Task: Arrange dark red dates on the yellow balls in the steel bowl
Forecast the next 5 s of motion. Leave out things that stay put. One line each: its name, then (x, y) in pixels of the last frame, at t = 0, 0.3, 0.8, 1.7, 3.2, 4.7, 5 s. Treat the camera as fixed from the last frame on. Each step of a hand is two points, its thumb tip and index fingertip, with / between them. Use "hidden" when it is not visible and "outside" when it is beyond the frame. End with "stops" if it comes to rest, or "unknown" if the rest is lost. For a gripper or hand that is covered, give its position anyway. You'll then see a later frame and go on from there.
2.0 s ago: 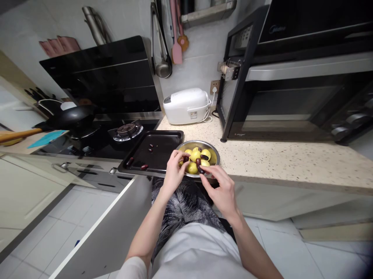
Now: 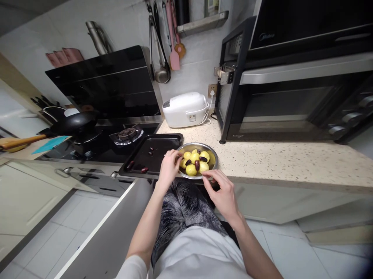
left hand: (181, 157)/(184, 157) (178, 159)/(182, 155) (182, 158)/(184, 156) (185, 159)/(190, 156) (137, 166)/(140, 161) (148, 157)/(151, 151) (150, 156)/(155, 149)

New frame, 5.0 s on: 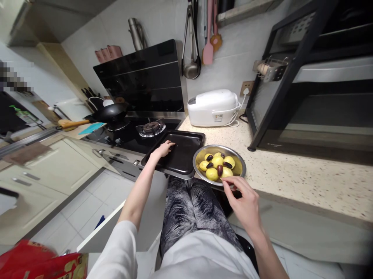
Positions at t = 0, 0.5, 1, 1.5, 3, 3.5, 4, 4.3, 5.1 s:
dark red date: hidden hidden hidden hidden (201, 166) (214, 162) (218, 164) (201, 168) (215, 168)
dark red date: hidden hidden (214, 186) (209, 183) (200, 173) (211, 170) (216, 171) (202, 178) (214, 179)
dark red date: (172, 147) (175, 148) (213, 176) (220, 166) (216, 155) stops
dark red date: hidden hidden hidden hidden (198, 161) (212, 157) (220, 155) (224, 156) (225, 158)
left hand: (170, 151)/(175, 145) (175, 152)/(178, 150) (211, 188)/(218, 186) (210, 186)/(218, 184) (201, 159)/(201, 157) (215, 156)/(214, 154) (218, 156)/(217, 155) (200, 163)/(201, 160) (216, 159)/(213, 161)
right hand: (225, 182)/(222, 183) (225, 182)/(222, 183) (216, 180)/(214, 176) (221, 167)/(222, 164) (217, 152)/(214, 154) (220, 150)/(216, 150) (223, 153)/(218, 152) (225, 156)/(223, 154) (225, 161)/(223, 157)

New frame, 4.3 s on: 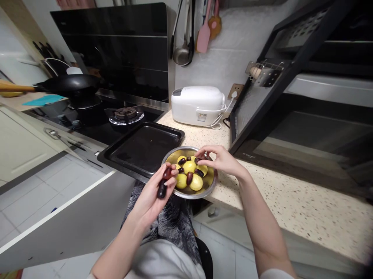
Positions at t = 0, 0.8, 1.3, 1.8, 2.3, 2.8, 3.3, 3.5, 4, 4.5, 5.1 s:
dark red date: (167, 174) (180, 178) (184, 173) (197, 158) (185, 172) (185, 172) (185, 172) (185, 172) (185, 172) hidden hidden
dark red date: (162, 189) (173, 195) (168, 190) (163, 184) (163, 174) (172, 165) (181, 164) (183, 163) (182, 165) hidden hidden
left hand: (167, 167)/(168, 165) (183, 168)/(181, 168) (192, 170)/(186, 166) (164, 187)/(161, 166) (171, 175)/(160, 163) (175, 168)/(168, 157) (181, 167)/(190, 160) (180, 166)/(190, 160) (179, 175)/(182, 162) (198, 191)/(209, 166) (201, 174)/(198, 168)
right hand: (197, 162)/(196, 159) (195, 169)/(194, 164) (190, 180)/(187, 173) (195, 162)/(194, 158) (185, 176)/(185, 172) (190, 158)/(190, 161) (194, 152)/(195, 155) (196, 150)/(196, 152) (201, 142)/(202, 144) stops

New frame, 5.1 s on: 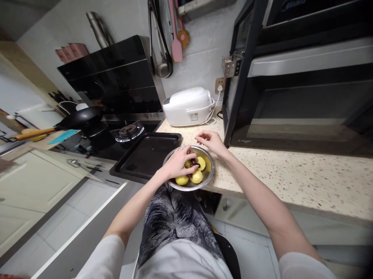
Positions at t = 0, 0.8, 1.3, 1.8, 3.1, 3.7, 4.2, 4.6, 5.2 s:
steel bowl: (188, 168) (188, 168) (188, 168) (186, 167) hidden (153, 135) (184, 145) (187, 166) (186, 169)
yellow ball: hidden hidden hidden hidden hidden (145, 147) (147, 152) (147, 154) (146, 157)
handful of dark red dates: (194, 162) (187, 151) (176, 163) (176, 163) hidden hidden hidden hidden hidden
left hand: (199, 168)/(196, 164) (194, 152)/(188, 152) (152, 151)/(148, 153) (146, 161)/(145, 158) unknown
right hand: (194, 138)/(196, 140) (194, 140)/(197, 142) (196, 144)/(198, 144) (197, 157)/(206, 165) unknown

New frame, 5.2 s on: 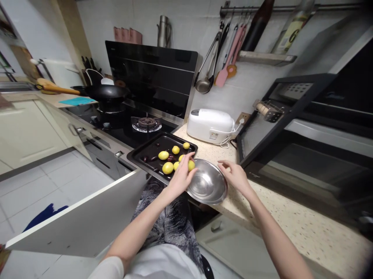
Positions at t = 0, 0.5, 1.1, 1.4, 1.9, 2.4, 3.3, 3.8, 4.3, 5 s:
yellow ball: (191, 165) (200, 173) (205, 177) stops
yellow ball: (168, 167) (168, 167) (172, 167) (169, 169) (173, 164) (200, 170) (197, 172) stops
yellow ball: (177, 166) (177, 166) (177, 166) (177, 166) (177, 166) (177, 166) (178, 167) (178, 167) (188, 167) (195, 182)
left hand: (196, 168)/(197, 153) (202, 178)/(201, 151) (177, 166)/(181, 159) (175, 170)/(176, 163) (178, 167)/(177, 159) (202, 175)/(205, 165) (188, 167)/(192, 164) (181, 172)/(182, 162) (191, 173)/(191, 162) (194, 184)/(198, 180)
right hand: (216, 166)/(215, 168) (200, 179)/(196, 169) (206, 180)/(203, 175) (208, 177)/(201, 173) (210, 177)/(203, 174) (210, 178)/(203, 174) stops

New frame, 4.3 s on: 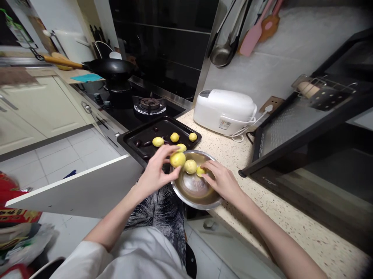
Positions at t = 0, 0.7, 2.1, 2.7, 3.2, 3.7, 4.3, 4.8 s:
yellow ball: (178, 160) (186, 177) (200, 185) stops
yellow ball: (158, 142) (158, 142) (158, 145) (185, 173) (185, 179) (186, 185) stops
left hand: (180, 167)/(181, 154) (183, 179)/(189, 175) (162, 148)/(164, 143) (190, 178)/(194, 172) (189, 181)/(193, 178) (188, 171)/(192, 171) (178, 152)/(184, 148) (178, 154)/(183, 149)

